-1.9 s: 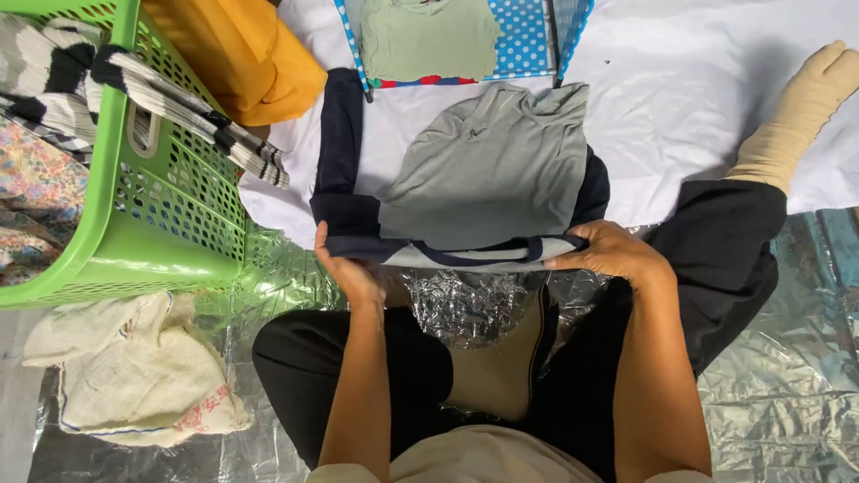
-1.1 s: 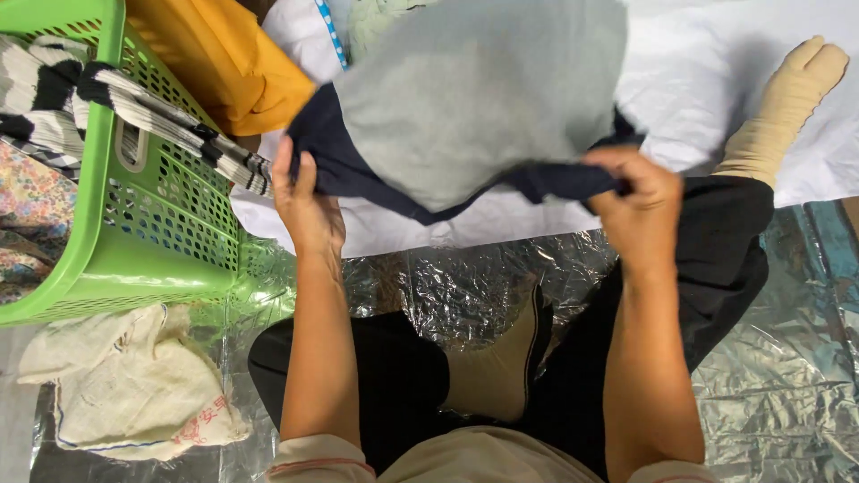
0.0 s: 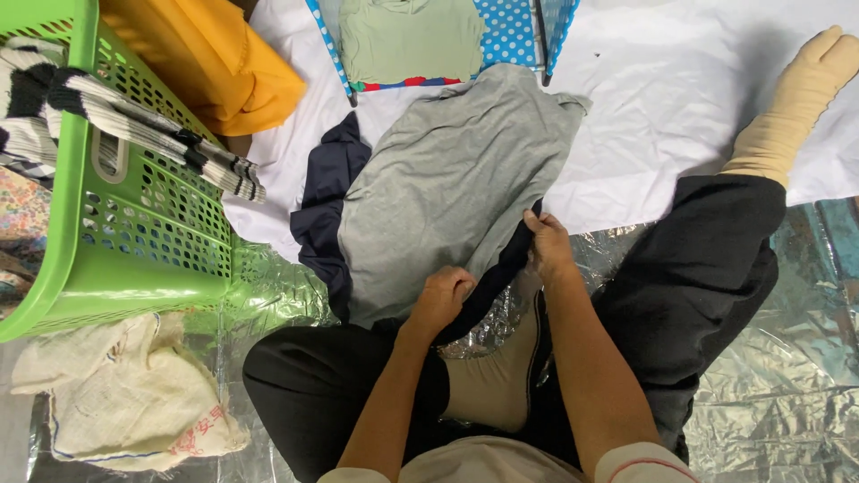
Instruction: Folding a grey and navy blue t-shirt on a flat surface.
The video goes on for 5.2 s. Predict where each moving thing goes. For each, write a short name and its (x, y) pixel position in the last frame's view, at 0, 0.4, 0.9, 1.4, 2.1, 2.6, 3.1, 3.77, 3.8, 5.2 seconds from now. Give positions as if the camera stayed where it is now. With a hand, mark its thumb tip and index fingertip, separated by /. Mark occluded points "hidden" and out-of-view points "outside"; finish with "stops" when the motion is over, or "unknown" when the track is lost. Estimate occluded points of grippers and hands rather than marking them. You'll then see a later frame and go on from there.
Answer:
grey and navy long-sleeved t-shirt: (436, 201) (439, 198) (461, 210) (448, 209) (432, 198) (428, 200) (431, 194) (435, 199) (435, 199) (452, 222)
left hand: (471, 282)/(474, 280) (471, 288)/(473, 286) (374, 286)/(380, 264) (433, 258)/(416, 230) (324, 224)/(291, 226) (408, 251)/(387, 227) (405, 250)/(385, 225) (406, 251)/(385, 224) (406, 251)/(385, 224) (430, 262)/(399, 268)
right hand: (523, 210)/(526, 217) (534, 196)/(520, 202) (608, 162)/(648, 156) (570, 199)/(594, 192) (546, 163)/(552, 162) (560, 175)/(560, 176) (583, 170)/(590, 172) (584, 158)/(587, 156) (589, 155)/(593, 153) (579, 233)/(582, 230)

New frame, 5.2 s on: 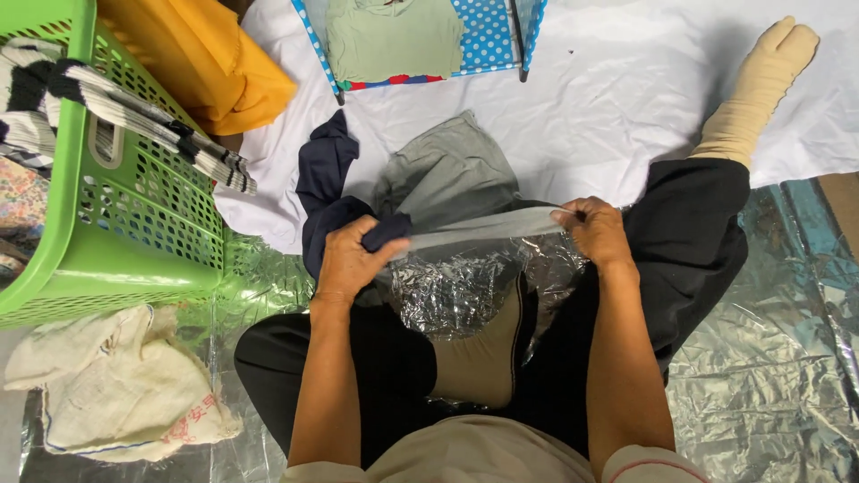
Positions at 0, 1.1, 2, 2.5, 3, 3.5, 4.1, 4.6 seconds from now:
grey and navy long-sleeved t-shirt: (429, 201) (457, 107) (442, 228) (434, 225) (446, 216) (442, 201) (435, 179) (434, 191)
left hand: (410, 239)/(379, 246) (275, 85)/(270, 70) (384, 209)/(369, 193) (374, 199)/(364, 194) (365, 208)/(357, 201) (336, 177)/(334, 163) (424, 252)/(409, 229) (393, 239)/(384, 253)
right hand: (555, 215)/(557, 212) (740, 80)/(737, 82) (541, 191)/(549, 188) (513, 153)/(521, 147) (554, 117)/(552, 122) (576, 109)/(582, 110) (546, 219)/(560, 217) (584, 230)/(582, 222)

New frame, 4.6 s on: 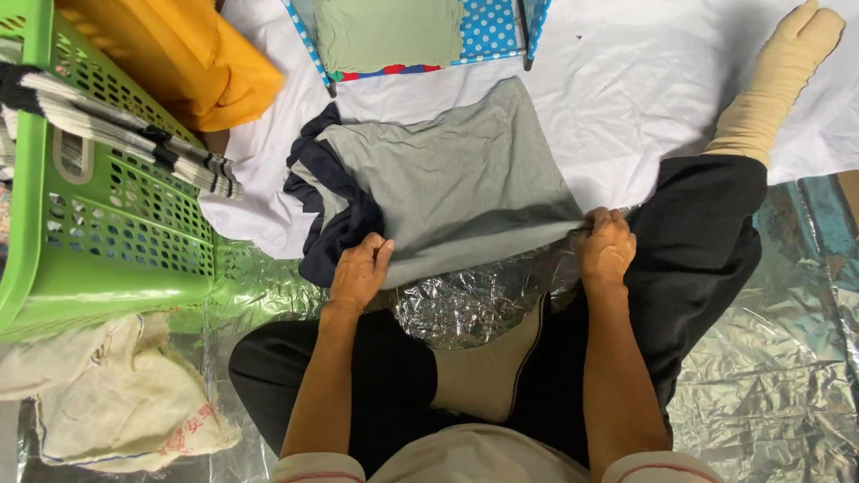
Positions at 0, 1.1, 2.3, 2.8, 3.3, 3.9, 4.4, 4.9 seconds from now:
grey and navy long-sleeved t-shirt: (432, 190) (432, 173) (438, 170) (438, 173) (444, 181) (432, 173) (427, 103) (447, 158)
left hand: (390, 243)/(380, 257) (302, 216)/(284, 212) (298, 237)/(297, 222) (277, 221)/(291, 212) (324, 254)/(312, 272) (146, 221)/(163, 208) (121, 120)/(124, 91) (297, 229)/(303, 219)
right hand: (590, 229)/(589, 221) (573, 181)/(594, 177) (647, 168)/(650, 177) (617, 179)/(616, 183) (644, 174)/(642, 183) (733, 120)/(732, 124) (752, 55)/(754, 54) (652, 171)/(655, 171)

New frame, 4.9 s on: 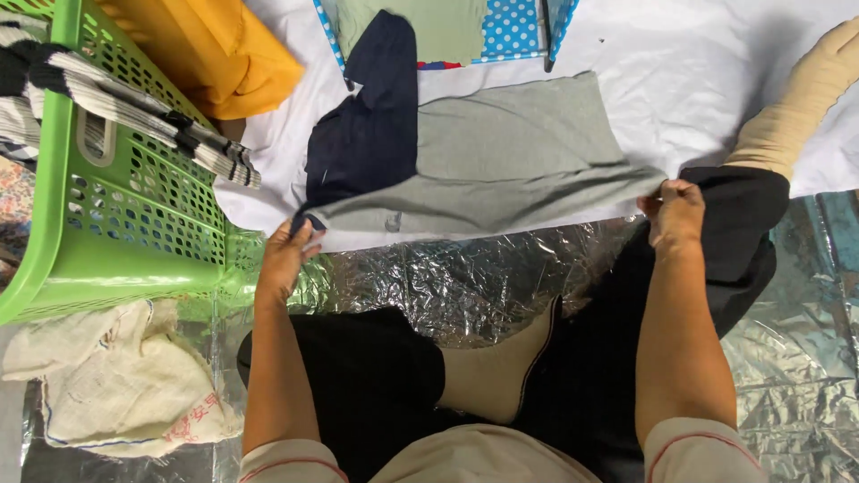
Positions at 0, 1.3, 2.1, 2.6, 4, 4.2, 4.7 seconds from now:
grey and navy long-sleeved t-shirt: (463, 161) (464, 191) (465, 186) (466, 187) (463, 194) stops
left hand: (310, 226)/(316, 216) (354, 230)/(331, 222) (334, 258)/(309, 259) (307, 256)/(306, 267) (385, 235)/(358, 215) stops
right hand: (666, 183)/(671, 184) (612, 212)/(612, 205) (634, 205)/(654, 210) (663, 211)/(663, 216) (569, 178)/(592, 163) (511, 171)/(523, 151) (426, 136)/(428, 120)

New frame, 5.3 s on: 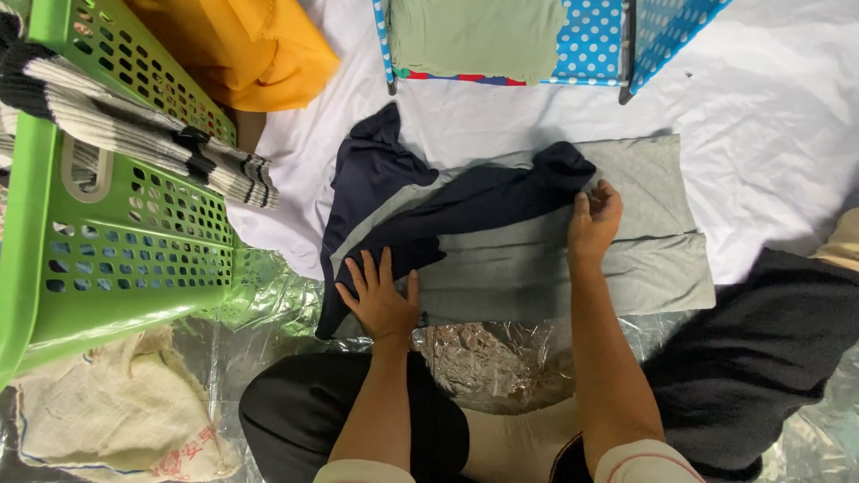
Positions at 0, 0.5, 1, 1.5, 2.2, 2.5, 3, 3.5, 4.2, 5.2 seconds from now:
left hand: (413, 273)/(387, 250) (412, 274)/(387, 250) (412, 275)/(387, 252) (379, 263)/(357, 242) (362, 264)/(349, 256) (355, 258)/(347, 253) (340, 305)/(338, 292) (345, 327)/(334, 308) (432, 298)/(395, 267) (430, 265)/(396, 245)
right hand: (582, 195)/(601, 182) (583, 155)/(588, 163) (616, 188)/(647, 187) (672, 235)/(675, 226) (628, 209)/(647, 205) (652, 194)/(655, 195) (684, 246)/(688, 248) (699, 266)/(701, 270) (574, 272)/(592, 246) (507, 280)/(519, 246)

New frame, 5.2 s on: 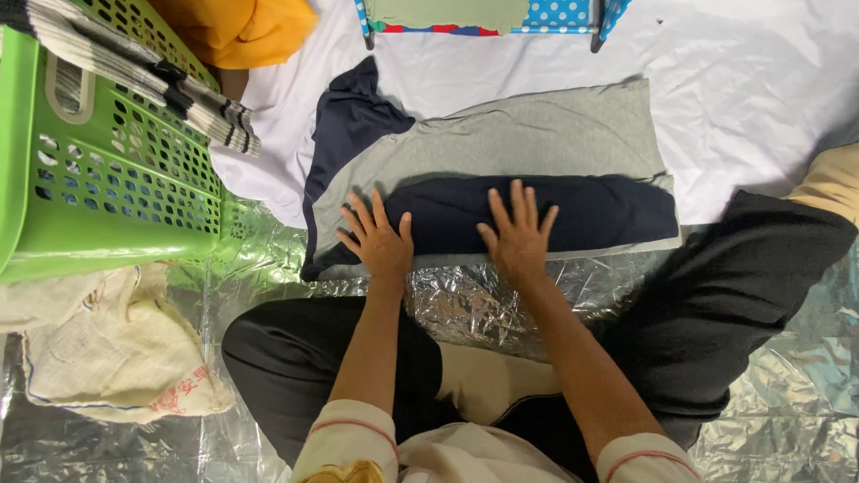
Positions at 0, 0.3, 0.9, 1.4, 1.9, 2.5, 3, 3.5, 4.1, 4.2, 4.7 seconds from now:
left hand: (406, 211)/(372, 192) (379, 223)/(344, 204) (425, 256)/(396, 221) (411, 252)/(401, 254) (388, 248)/(355, 228) (451, 233)/(435, 199) (450, 238)/(427, 199) (409, 203)/(392, 187) (344, 117)/(322, 107) (342, 113)/(321, 105) (332, 112)/(318, 117)
right hand: (480, 225)/(491, 190) (505, 223)/(518, 190) (641, 222)/(667, 214) (643, 232)/(647, 234) (605, 231)/(625, 209) (469, 238)/(475, 200) (570, 203)/(590, 174) (604, 185)/(629, 167) (607, 121)/(619, 96) (611, 116)/(620, 92) (627, 108)/(621, 102)

